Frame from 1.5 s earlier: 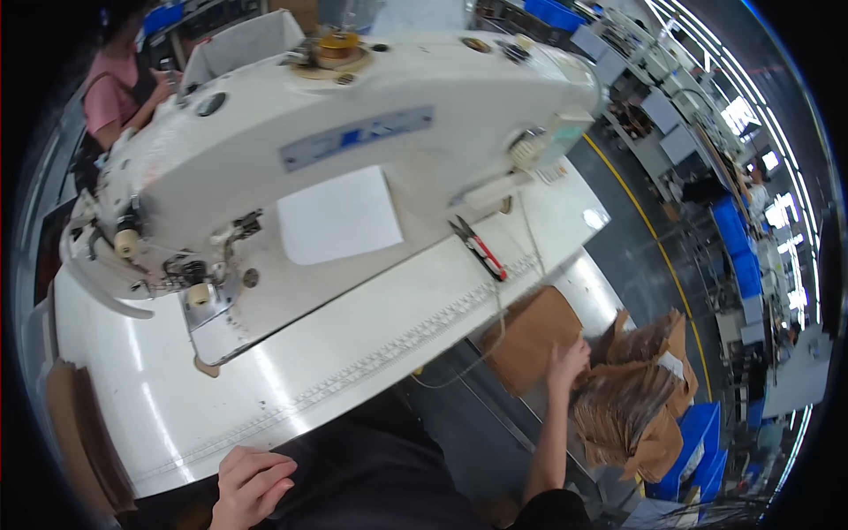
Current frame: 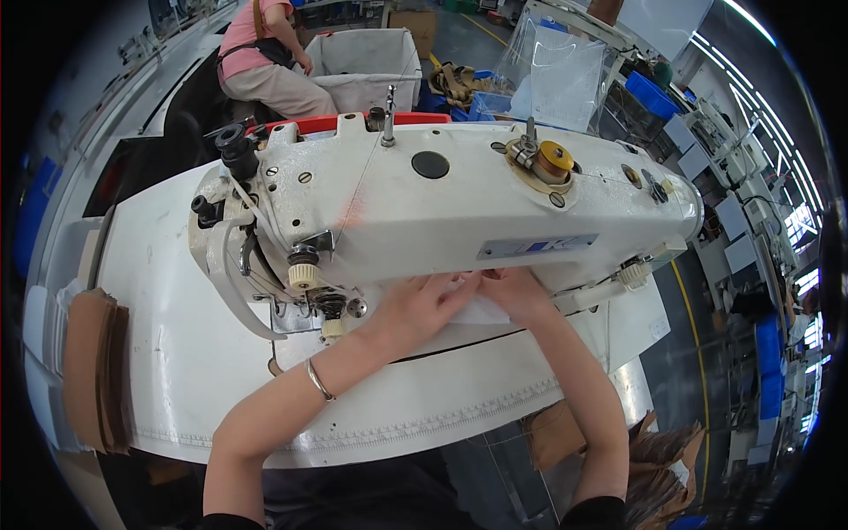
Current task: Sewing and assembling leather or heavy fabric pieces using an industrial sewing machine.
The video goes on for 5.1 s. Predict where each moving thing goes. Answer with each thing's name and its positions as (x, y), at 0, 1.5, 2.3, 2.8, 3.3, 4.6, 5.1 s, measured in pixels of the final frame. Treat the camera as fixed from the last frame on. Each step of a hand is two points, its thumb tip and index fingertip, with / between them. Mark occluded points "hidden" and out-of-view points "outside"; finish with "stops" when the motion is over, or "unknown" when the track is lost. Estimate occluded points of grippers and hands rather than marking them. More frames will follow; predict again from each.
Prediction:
thin white lining sheet: (477, 307) (284, 413) (258, 365) (258, 365) hidden hidden hidden
brown fabric panel: (85, 367) (85, 367) (183, 449) (227, 484) (257, 396) (255, 413) (258, 409)
left hand: (444, 300)/(456, 284) (128, 404)/(121, 398) (191, 485)/(175, 460) (166, 435)/(166, 429) (272, 301)/(262, 300) (281, 367)/(278, 365) (286, 362)/(278, 359)
right hand: (465, 277)/(461, 260) (303, 433)/(280, 395) (167, 430)/(162, 402) (280, 515)/(269, 501) (296, 480)/(283, 490) (299, 385)/(300, 379) (329, 395)/(322, 376)

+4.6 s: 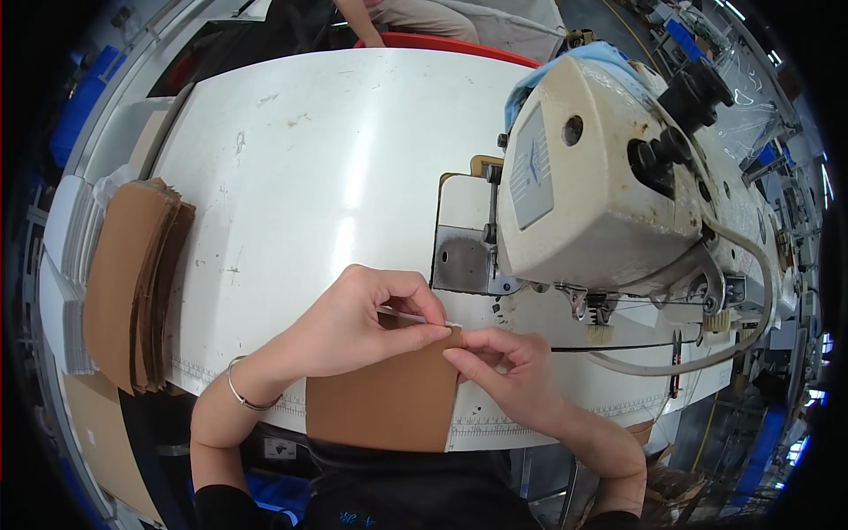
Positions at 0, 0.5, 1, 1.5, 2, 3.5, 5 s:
brown fabric panel: (384, 387) (395, 386) (424, 376) (425, 359) (421, 355) (421, 397) (430, 371)
left hand: (438, 336)/(434, 331) (448, 331)/(439, 325) (473, 299)/(473, 284) (434, 311)/(474, 280) (435, 304)/(465, 285) (407, 482)/(426, 494) (414, 396)/(425, 375)
right hand: (451, 358)/(443, 346) (474, 371)/(473, 348) (493, 360)/(477, 336) (498, 327)/(485, 310) (500, 322)/(490, 303) (448, 474)/(443, 463) (461, 487)/(453, 475)

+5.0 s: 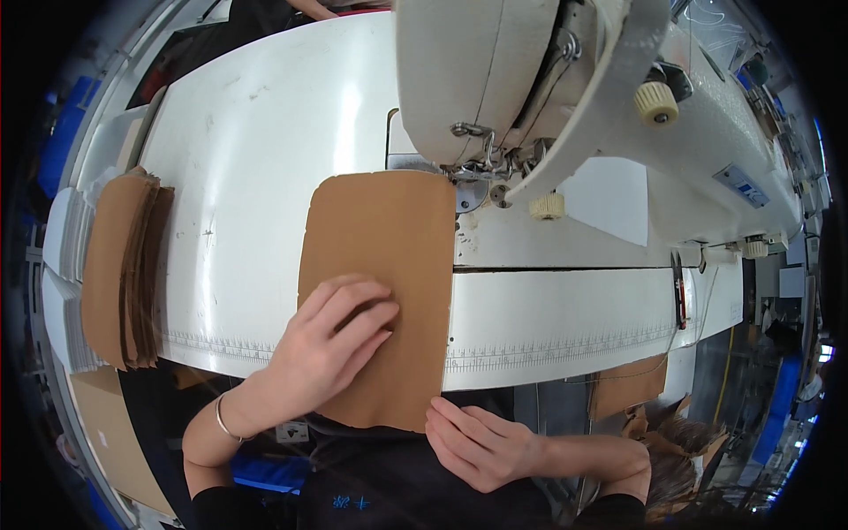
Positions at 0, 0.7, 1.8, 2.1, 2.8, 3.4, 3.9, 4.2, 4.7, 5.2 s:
brown fabric panel: (378, 289) (374, 248) (348, 130) (351, 129) (331, 124) (343, 88) (341, 260) (349, 253) (342, 252) (312, 195)
left hand: (382, 334)/(389, 308) (435, 293)/(446, 240) (391, 246)/(425, 229) (392, 230)/(420, 213) (392, 220)/(415, 207) (418, 179)/(434, 133) (292, 308)/(278, 260) (276, 246)/(269, 192) (400, 337)/(436, 314) (396, 278)/(437, 250)
right hand: (449, 439)/(439, 425) (468, 399)/(457, 378) (496, 255)/(489, 243) (495, 251)/(491, 238) (483, 253)/(482, 244) (470, 256)/(468, 226) (509, 229)/(490, 221) (476, 321)/(442, 299) (480, 344)/(460, 316) (480, 280)/(457, 259)

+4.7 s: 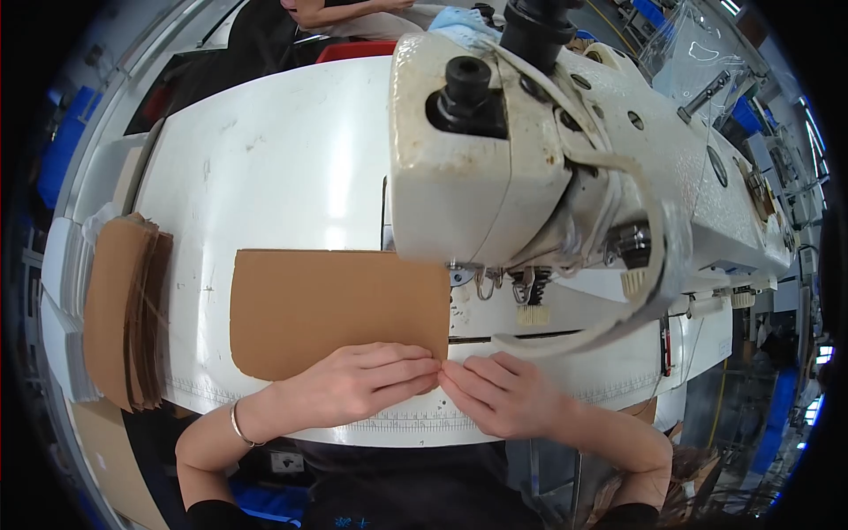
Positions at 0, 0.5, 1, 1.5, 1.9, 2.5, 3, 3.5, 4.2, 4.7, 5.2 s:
brown fabric panel: (342, 315) (313, 257) (301, 240) (367, 328) (370, 315) (336, 222) (319, 200) (322, 277) (311, 212) (325, 204) (335, 332)
left hand: (396, 396)/(430, 376) (392, 341)/(431, 317) (387, 291)/(411, 276) (426, 351)/(430, 302) (394, 412)/(429, 392) (379, 334)/(431, 315) (400, 302)/(419, 287) (422, 366)/(435, 321) (385, 288)/(412, 274) (392, 275)/(412, 258) (293, 369)/(269, 322)
right hand: (471, 401)/(453, 377) (472, 340)/(450, 322) (485, 314)/(490, 311) (479, 322)/(477, 325) (496, 324)/(486, 318) (485, 324)/(457, 311) (477, 311)/(485, 311) (475, 316)/(484, 316) (477, 318)/(464, 302) (482, 321)/(474, 309) (417, 463)/(396, 444)

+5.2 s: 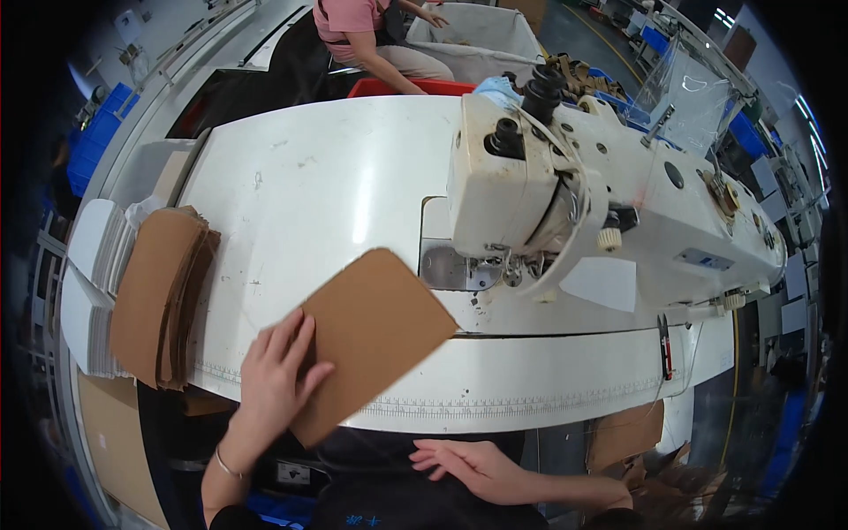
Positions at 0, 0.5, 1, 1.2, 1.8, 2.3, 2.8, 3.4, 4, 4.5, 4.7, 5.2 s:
brown fabric panel: (364, 338) (680, 457) (630, 427) stops
thin white lining sheet: (603, 284) (603, 284) (603, 284) (603, 284) (571, 277) (605, 293) (559, 386) (367, 341) (358, 313) (366, 321) (366, 321) hidden
brown fabric panel: (146, 294) (146, 294) (146, 294) (146, 294) (146, 294) (146, 294) (146, 294) (146, 294) (140, 294) (299, 409) (325, 423) (364, 315)
left hand: (327, 364)/(310, 318) outside outside outside (510, 372)/(518, 359) (570, 300)/(566, 284) (564, 303)/(584, 267) (310, 360)/(312, 342) (147, 347)/(141, 344) (289, 389)/(264, 350) (307, 412)/(302, 410) (390, 208)/(386, 206)
right hand: (438, 455)/(418, 439) (641, 458)/(674, 426) (619, 439)/(631, 436) (638, 454)/(654, 456) (585, 285)/(583, 276) (608, 290)/(615, 279) (541, 467)/(554, 457) (392, 384)/(388, 333) (331, 400)/(317, 356) (323, 412)/(309, 367) (354, 438)/(340, 408) (393, 391)/(375, 381)

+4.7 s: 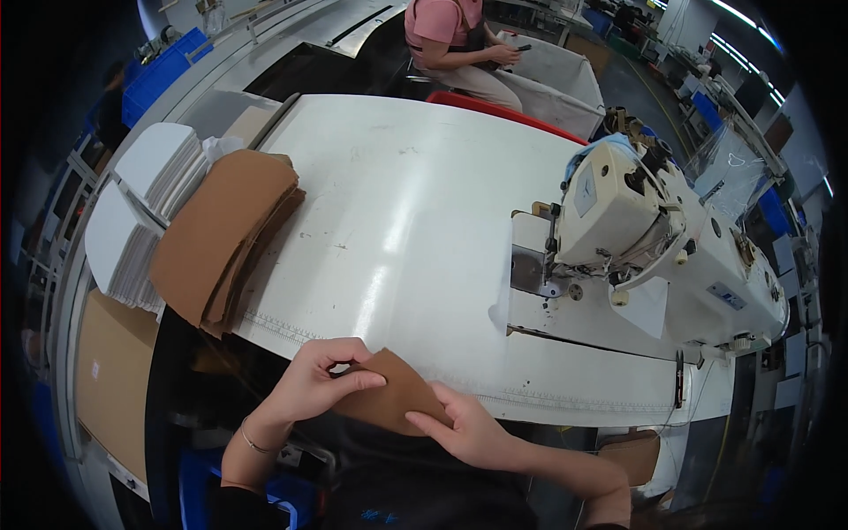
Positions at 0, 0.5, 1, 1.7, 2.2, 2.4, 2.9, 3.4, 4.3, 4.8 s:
brown fabric panel: (391, 395) (445, 301) (459, 349) (464, 354) (464, 357) (468, 355) (476, 350) (472, 343) (480, 347) (484, 348)
left hand: (380, 380)/(373, 377) (486, 213)/(482, 210) (498, 308)/(495, 305) (503, 320)/(500, 315) (510, 320)/(508, 322) (514, 316)/(510, 317) (515, 310)/(533, 298) (503, 299)/(516, 291) (460, 450)/(479, 443) (457, 454)/(473, 447)
right hand: (414, 415)/(402, 384) (457, 376)/(438, 365) (517, 353)/(525, 336) (513, 335)/(508, 331) (516, 343)/(507, 340) (529, 362)/(519, 353) (537, 345)/(529, 330) (531, 326)/(527, 320) (509, 449)/(507, 429) (508, 458)/(505, 441)

